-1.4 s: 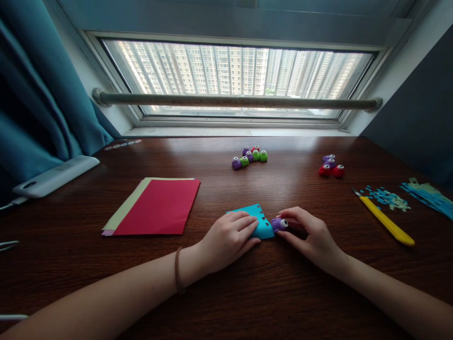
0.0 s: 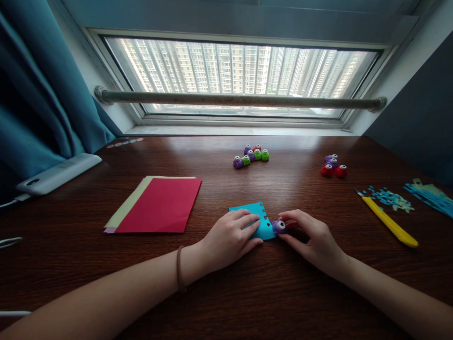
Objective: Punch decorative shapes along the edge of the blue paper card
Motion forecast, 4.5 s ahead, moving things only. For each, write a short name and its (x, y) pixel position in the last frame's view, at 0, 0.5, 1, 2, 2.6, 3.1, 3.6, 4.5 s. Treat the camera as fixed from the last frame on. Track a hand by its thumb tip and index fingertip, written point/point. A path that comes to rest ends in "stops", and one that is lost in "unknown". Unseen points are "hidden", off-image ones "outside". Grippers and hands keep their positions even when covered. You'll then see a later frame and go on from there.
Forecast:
purple craft punch: (278, 227) (276, 230) (275, 232) (276, 233) (275, 238) (274, 230) (284, 212) (330, 169)
left hand: (262, 242)/(262, 226) (262, 242)/(263, 227) (261, 242)/(265, 225) (267, 258)/(277, 229) (269, 254)/(278, 233) (265, 250)/(277, 221) (261, 243)/(269, 216) (260, 243)/(265, 216)
right hand: (285, 234)/(281, 220) (285, 237)/(279, 222) (286, 238)/(278, 223) (291, 247)/(278, 227) (287, 263)/(271, 246) (284, 237)/(279, 214) (290, 215)/(294, 199) (328, 172)/(339, 162)

